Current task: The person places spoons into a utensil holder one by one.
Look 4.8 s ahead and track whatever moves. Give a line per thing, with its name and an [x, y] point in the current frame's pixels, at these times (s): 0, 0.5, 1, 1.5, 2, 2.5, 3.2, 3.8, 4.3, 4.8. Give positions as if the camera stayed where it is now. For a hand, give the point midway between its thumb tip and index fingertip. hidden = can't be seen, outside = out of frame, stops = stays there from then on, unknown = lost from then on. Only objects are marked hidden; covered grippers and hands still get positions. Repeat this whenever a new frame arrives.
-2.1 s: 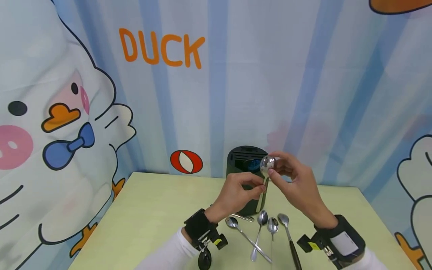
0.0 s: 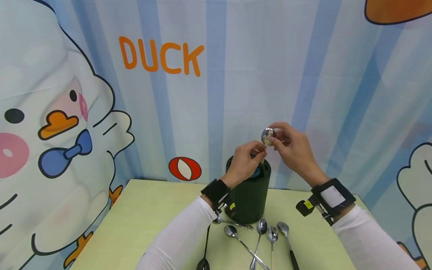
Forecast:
steel spoon with cream handle: [265, 149] [264, 152] [262, 155] [262, 158] [262, 164] [260, 167] hidden hidden [246, 172] [246, 172]
left hand: [262, 151] [260, 157] [258, 159] [257, 154] [255, 157] [255, 159] [258, 159] [265, 189] [274, 220] [275, 245]
right hand: [265, 133] [263, 140] [259, 147] [258, 154] [257, 162] [257, 165] [262, 158] [283, 179] [290, 210] [284, 233]

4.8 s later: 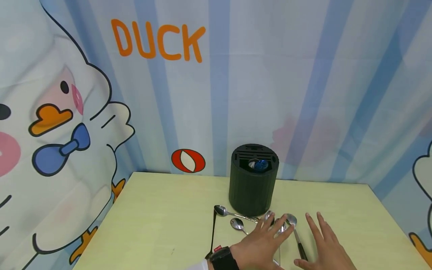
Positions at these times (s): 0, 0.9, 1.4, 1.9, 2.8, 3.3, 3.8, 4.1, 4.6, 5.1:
steel spoon with dark handle: [298, 241] [298, 241] [295, 243] [294, 237] [290, 230] [287, 228] [281, 228] [280, 229] [278, 230] [274, 225]
left hand: [284, 239] [290, 249] [293, 249] [295, 242] [287, 221] [284, 220] [280, 219] [280, 220] [278, 221] [272, 216]
right hand: [293, 228] [295, 255] unknown

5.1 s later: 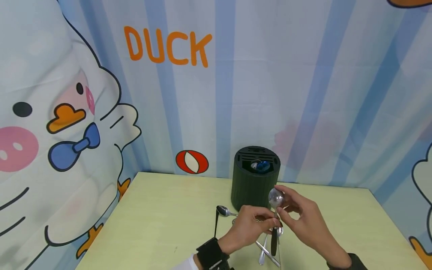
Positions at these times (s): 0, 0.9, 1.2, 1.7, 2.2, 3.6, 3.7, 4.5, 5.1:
steel spoon with dark handle: [275, 222] [261, 184] [258, 172] [255, 156] [251, 146] [250, 148] [250, 149] stops
left hand: [273, 215] [260, 181] [258, 169] [253, 153] [249, 144] [248, 151] [248, 153] [247, 155] [245, 152]
right hand: [271, 192] [260, 160] [258, 149] [255, 135] [251, 127] [247, 136] [247, 138] [248, 145] [247, 148]

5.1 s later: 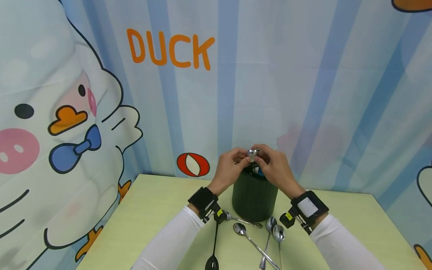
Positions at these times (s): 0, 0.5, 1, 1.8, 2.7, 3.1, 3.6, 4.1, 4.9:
steel spoon with dark handle: [252, 155] [252, 160] [250, 163] stops
left hand: [247, 155] [247, 159] [246, 162] [243, 157] [245, 192] [237, 213] [221, 228] [217, 240] [211, 242]
right hand: [249, 152] [249, 157] [247, 163] [247, 158] [259, 192] [261, 208] [235, 228] [218, 236] [217, 237]

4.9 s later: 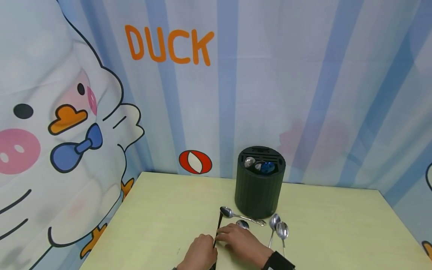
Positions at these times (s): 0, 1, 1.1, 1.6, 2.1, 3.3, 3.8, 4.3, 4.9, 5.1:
black spoon: [215, 240] [212, 236] [213, 236] [222, 231] [226, 223] [235, 217] [253, 221] [273, 215] [290, 199] [294, 189]
left hand: [214, 240] [209, 232] [210, 231] [215, 214] [211, 197] [241, 202] [255, 201] [267, 198] [275, 187] [278, 181]
right hand: [219, 234] [225, 214] [227, 214] [234, 212] [232, 214] [239, 216] [260, 190] [271, 179] [280, 167] [283, 160]

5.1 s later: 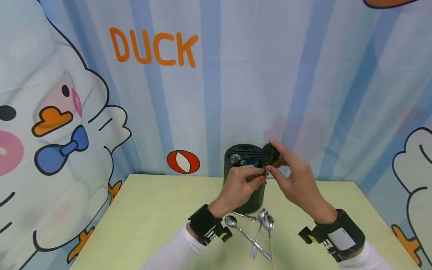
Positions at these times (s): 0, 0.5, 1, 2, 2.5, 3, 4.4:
black spoon: [265, 173] [268, 160] [269, 139] [266, 133] [261, 138] [260, 143] [258, 154]
left hand: [262, 175] [265, 162] [267, 141] [264, 135] [259, 143] [258, 143] [251, 149]
right hand: [265, 155] [267, 141] [269, 121] [265, 115] [260, 125] [257, 139] [254, 153]

